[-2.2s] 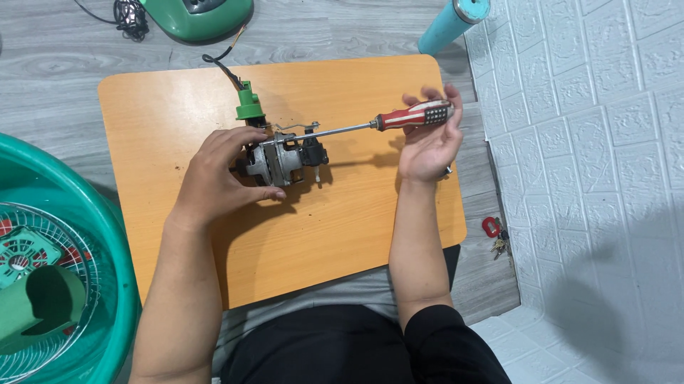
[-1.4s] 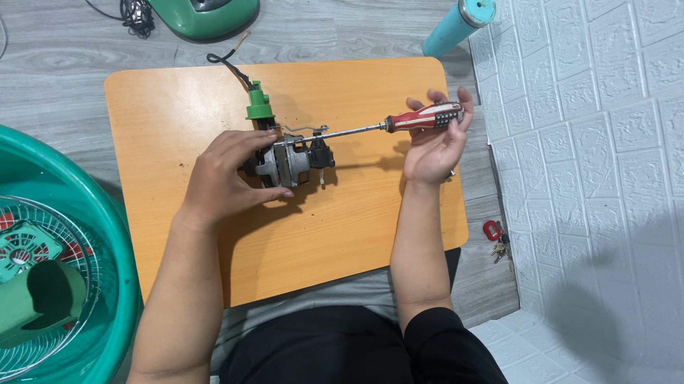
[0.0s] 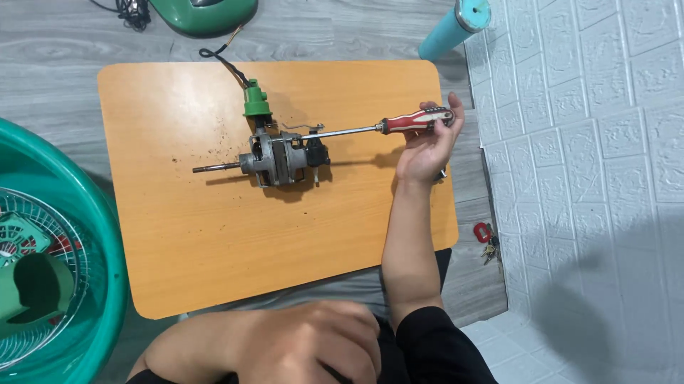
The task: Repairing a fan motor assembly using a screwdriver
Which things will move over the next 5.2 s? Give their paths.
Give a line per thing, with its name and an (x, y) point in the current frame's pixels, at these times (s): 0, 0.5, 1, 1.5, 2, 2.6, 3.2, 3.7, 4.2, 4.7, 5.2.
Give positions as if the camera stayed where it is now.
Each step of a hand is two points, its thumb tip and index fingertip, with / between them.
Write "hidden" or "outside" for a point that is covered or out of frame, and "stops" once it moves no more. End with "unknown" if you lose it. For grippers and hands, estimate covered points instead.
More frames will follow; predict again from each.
left hand: outside (320, 218)/(304, 174) (290, 182)/(271, 133) stops
right hand: (439, 126)/(454, 95) (438, 117)/(464, 94) (452, 117)/(468, 98) (457, 120)/(461, 102) (455, 118)/(456, 103) (452, 118)/(465, 93) (455, 120)/(458, 99) (458, 118)/(456, 98) (451, 118)/(460, 93) stops

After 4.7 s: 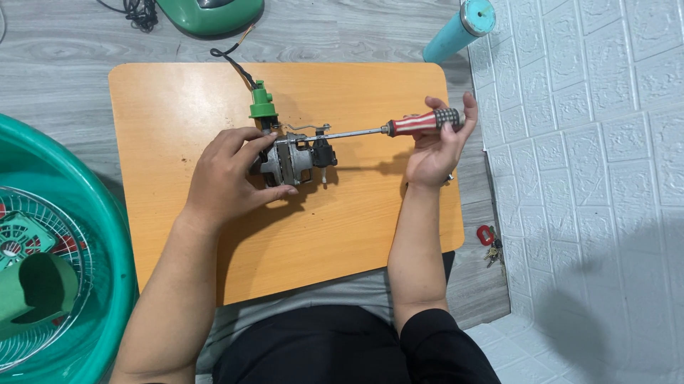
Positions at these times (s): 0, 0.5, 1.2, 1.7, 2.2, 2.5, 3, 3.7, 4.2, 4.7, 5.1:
right hand: (450, 121)/(469, 97) (453, 117)/(467, 95) (457, 116)/(457, 99) (449, 119)/(462, 91) (454, 120)/(467, 98) (454, 122)/(468, 94) (456, 122)/(460, 100) (461, 121)/(459, 108) (458, 121)/(459, 105) (460, 122)/(456, 111) (449, 119)/(459, 106)

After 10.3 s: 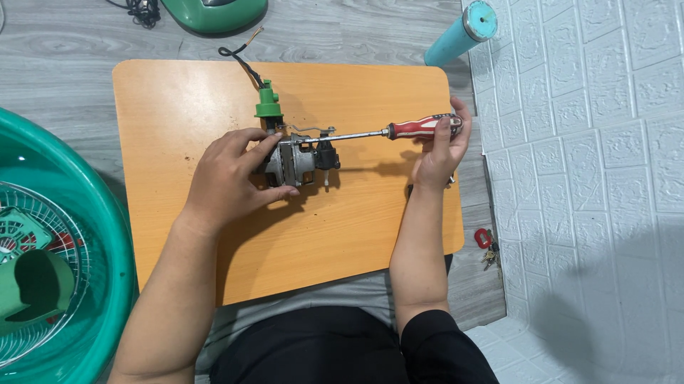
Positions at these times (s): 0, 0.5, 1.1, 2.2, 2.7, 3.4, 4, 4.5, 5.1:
right hand: (447, 118)/(458, 101) (455, 125)/(469, 103) (453, 126)/(468, 101) (453, 123)/(462, 106) (450, 118)/(451, 118) (452, 125)/(466, 108) stops

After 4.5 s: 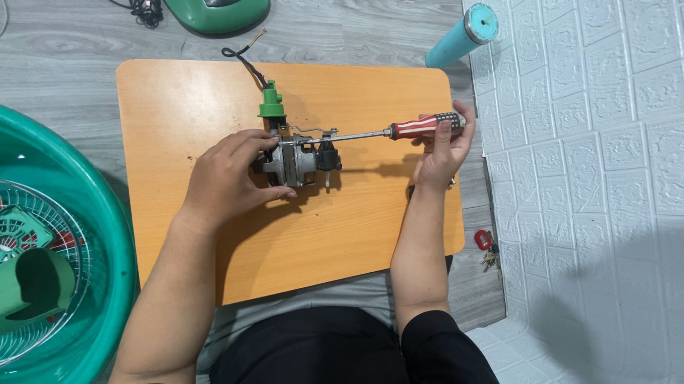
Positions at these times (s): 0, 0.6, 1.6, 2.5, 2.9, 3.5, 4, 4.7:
right hand: (451, 122)/(461, 107) (446, 121)/(462, 105) (450, 123)/(464, 106) (445, 119)/(451, 118) (445, 116)/(449, 118) (450, 117)/(443, 123) (459, 118)/(443, 123) (449, 126)/(453, 110)

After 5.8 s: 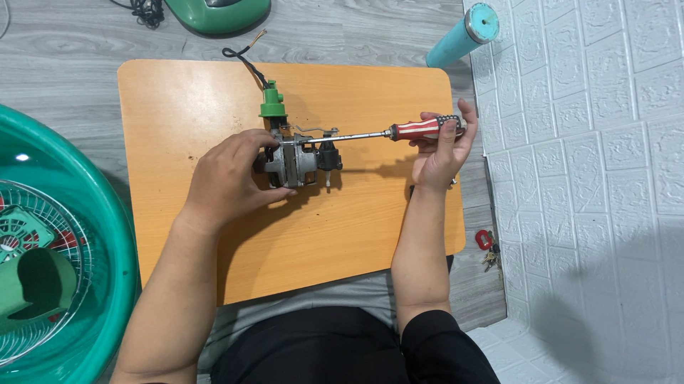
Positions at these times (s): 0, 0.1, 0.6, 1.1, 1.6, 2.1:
screwdriver with stars-and-stripes handle: (397, 132) (396, 132) (396, 134) (402, 135) (408, 140) (417, 138)
left hand: (283, 191)/(272, 143) (283, 191)/(272, 143) (283, 189)/(272, 142) (288, 191)/(281, 136) (289, 189)/(286, 136) (287, 190)/(287, 132)
right hand: (457, 121)/(467, 105) (458, 121)/(466, 106) (458, 117)/(459, 113) (464, 119)/(466, 116) (470, 122)/(471, 121) (473, 120)/(468, 118)

